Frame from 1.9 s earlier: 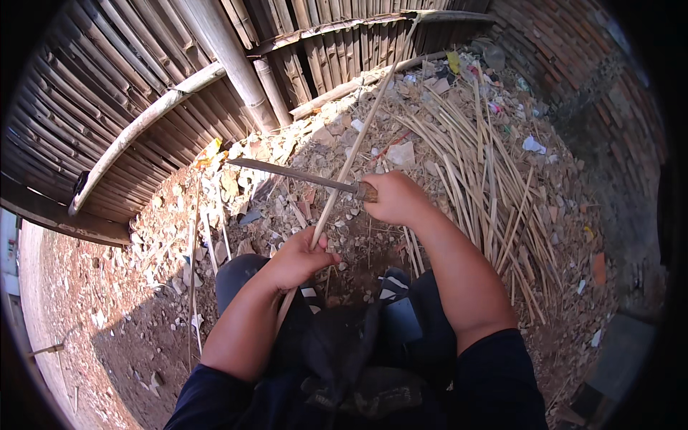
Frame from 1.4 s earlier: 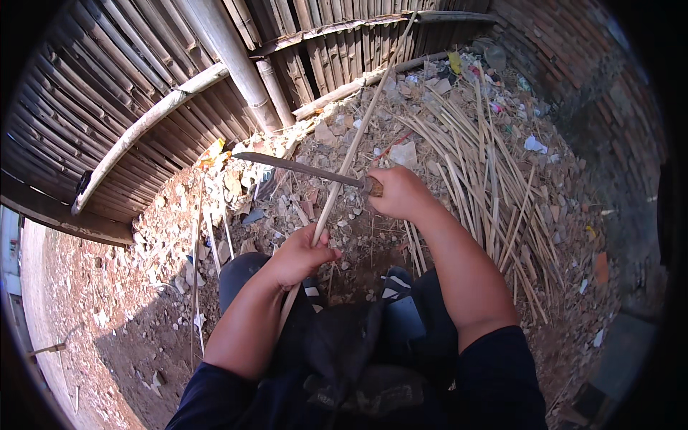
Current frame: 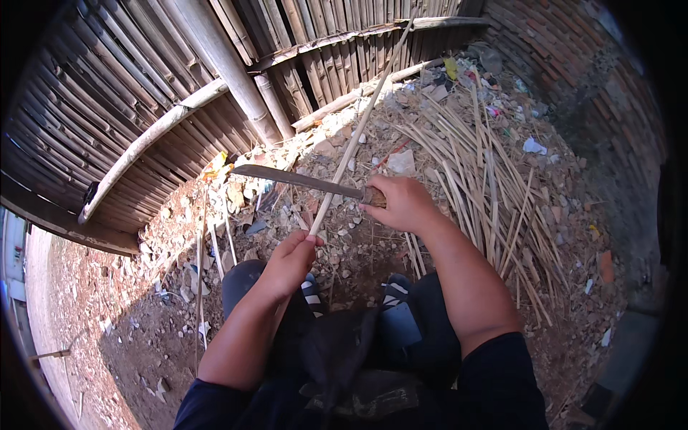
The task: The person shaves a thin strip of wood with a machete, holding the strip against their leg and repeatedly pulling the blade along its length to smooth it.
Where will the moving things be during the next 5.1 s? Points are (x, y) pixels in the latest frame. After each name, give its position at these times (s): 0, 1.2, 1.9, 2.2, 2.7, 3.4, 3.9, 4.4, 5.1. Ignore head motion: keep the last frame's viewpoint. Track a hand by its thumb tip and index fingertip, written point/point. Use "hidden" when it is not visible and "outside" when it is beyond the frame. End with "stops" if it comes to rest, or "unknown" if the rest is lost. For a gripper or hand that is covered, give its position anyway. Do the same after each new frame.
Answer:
machete: (310, 183) (287, 214) (295, 207) (295, 201) (289, 209) (308, 178) (296, 200) (294, 202) (289, 211)
thin wooden strip: (339, 176) (338, 183) (334, 188) (332, 191) (332, 189) stops
left hand: (315, 239)/(323, 245) (322, 279)/(309, 269) (320, 279)/(314, 268) stops
right hand: (365, 208)/(371, 187) (356, 221)/(354, 201) (363, 214)/(358, 197) (357, 221)/(354, 206) (360, 214)/(355, 197) (360, 210)/(357, 195) (355, 219)/(351, 204) (356, 217)/(350, 199) (358, 218)/(354, 203)

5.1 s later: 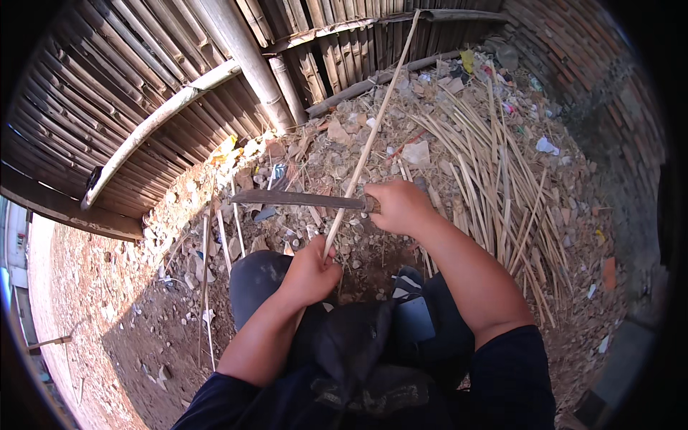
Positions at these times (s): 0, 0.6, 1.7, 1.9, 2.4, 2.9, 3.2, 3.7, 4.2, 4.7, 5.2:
machete: (306, 199) (330, 167) (304, 210) (303, 196) (336, 154) (362, 129) (351, 135) (316, 180) (315, 192) (306, 194) (328, 158)
thin wooden strip: (357, 174) (362, 175) (357, 175) (351, 171) (361, 176) (372, 167) (373, 160) (360, 157) (367, 164) stops
left hand: (336, 266)/(330, 255) (336, 266)/(330, 257) (336, 267)/(331, 257) (334, 266)/(328, 257) (335, 268)/(331, 258) (347, 263)/(338, 260) (342, 249)/(345, 259) (344, 240)/(326, 241) (334, 235)/(321, 245) (331, 238)/(326, 253) (330, 235)/(324, 249)
right hand: (378, 209)/(375, 194) (383, 197)/(381, 181) (377, 213)/(377, 199) (373, 215)/(373, 202) (386, 197)/(383, 181) (396, 179)/(403, 163) (391, 184)/(399, 167) (384, 206)/(388, 191) (377, 211)/(378, 197) (374, 213)/(371, 192) (381, 198)/(381, 182)

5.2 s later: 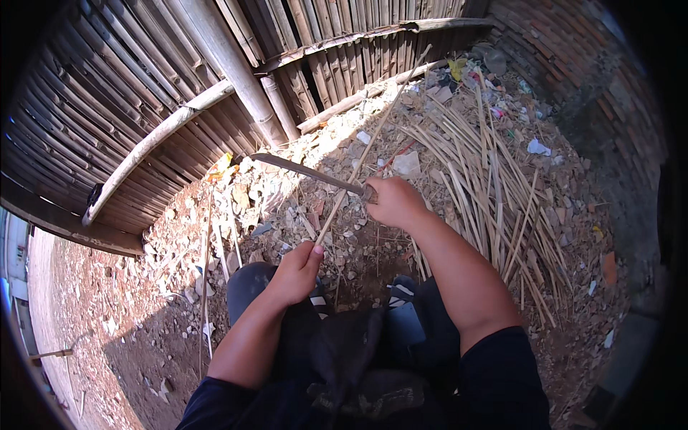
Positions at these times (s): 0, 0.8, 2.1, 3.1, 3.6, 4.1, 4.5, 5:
machete: (316, 174) (323, 169) (302, 188) (341, 147) (317, 176) (326, 166) (376, 117) (415, 108)
thin wooden strip: (351, 180) (354, 184) (349, 178) (363, 176) (363, 168) (373, 164) (387, 160) (395, 173)
left hand: (320, 247)/(316, 261) (321, 249)/(316, 263) (320, 249)/(315, 263) (325, 254)/(321, 268) (321, 251)/(316, 266) (325, 257)/(319, 268) (318, 278)/(313, 287) (317, 301)/(310, 303)
right hand: (368, 210)/(367, 194) (371, 204)/(370, 188) (369, 212)/(365, 193) (381, 200)/(378, 182) (373, 204)/(369, 188) (386, 196)/(385, 182) (406, 176)/(410, 162) (405, 172)/(407, 171)

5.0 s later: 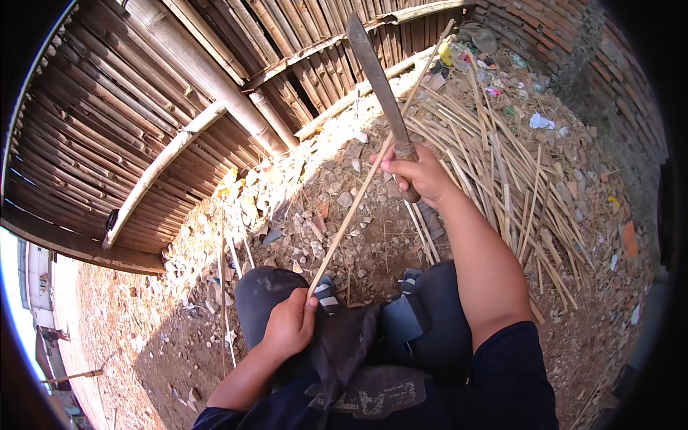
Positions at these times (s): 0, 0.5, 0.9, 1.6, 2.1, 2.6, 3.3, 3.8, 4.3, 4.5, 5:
machete: (386, 99) (356, 96) (310, 209) (306, 215) (313, 197) (296, 217) (301, 208) (307, 186) (331, 165) (312, 192) (391, 116)
thin wooden strip: (375, 167) (366, 172) (353, 179) (346, 194) (348, 197) (334, 196) (342, 199) (330, 193) (338, 193) (342, 191) (317, 189)
left hand: (314, 298)/(309, 301) (340, 269)/(335, 269) (337, 252)/(336, 262) (346, 276)/(334, 269) (343, 279)/(334, 267) (337, 276)/(330, 264) (341, 281)/(331, 267) (332, 278)/(322, 259) (338, 283)/(327, 264) (339, 287)/(328, 267) (310, 245)/(317, 253)
right hand: (385, 164)/(389, 162) (375, 174)/(370, 167) (371, 219)/(371, 202) (370, 217)/(367, 205) (366, 224)/(369, 212) (363, 222)/(360, 213) (369, 214)/(362, 201) (366, 212)/(361, 199) (375, 196)/(372, 181) (379, 199)/(373, 184) (413, 166)/(414, 156)

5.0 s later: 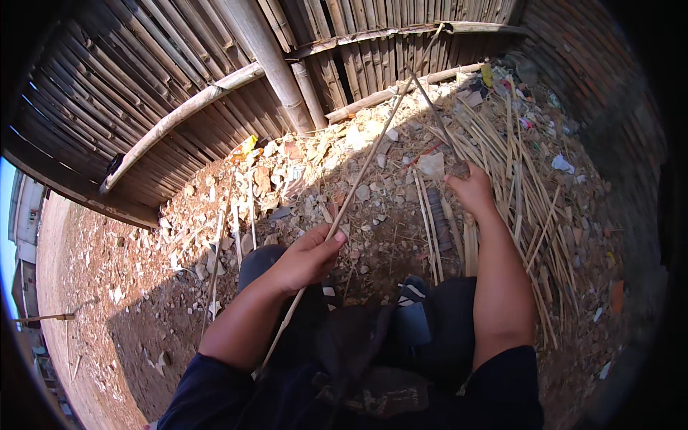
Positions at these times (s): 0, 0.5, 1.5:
machete: (439, 123) (438, 112) (459, 119)
thin wooden strip: (360, 177) (256, 165) (240, 265)
left hand: (341, 235)/(344, 243) (228, 245)/(226, 247) (240, 343)/(234, 344)

